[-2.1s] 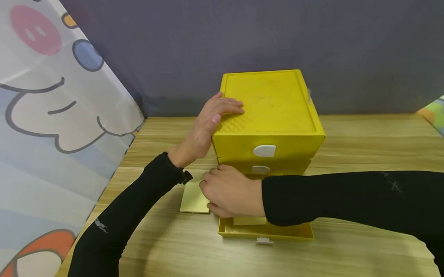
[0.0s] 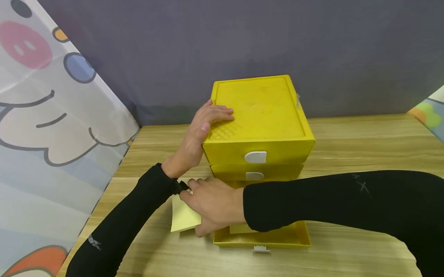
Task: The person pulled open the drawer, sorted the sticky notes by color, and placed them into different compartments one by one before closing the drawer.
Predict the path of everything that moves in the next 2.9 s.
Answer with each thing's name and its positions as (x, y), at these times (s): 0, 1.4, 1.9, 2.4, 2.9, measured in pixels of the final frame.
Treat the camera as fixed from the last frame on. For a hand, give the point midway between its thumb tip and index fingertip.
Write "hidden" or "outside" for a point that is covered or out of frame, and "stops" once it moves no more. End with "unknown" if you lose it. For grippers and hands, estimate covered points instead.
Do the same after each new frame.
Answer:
pale yellow sticky note pad: (186, 213) (243, 203) (239, 213) (244, 216) (240, 218)
right hand: (190, 218) (248, 214) (245, 222) (251, 225) (236, 220)

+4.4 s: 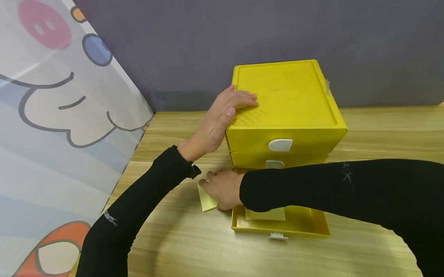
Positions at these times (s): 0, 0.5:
pale yellow sticky note pad: (210, 196) (199, 211)
right hand: (208, 200) (196, 212)

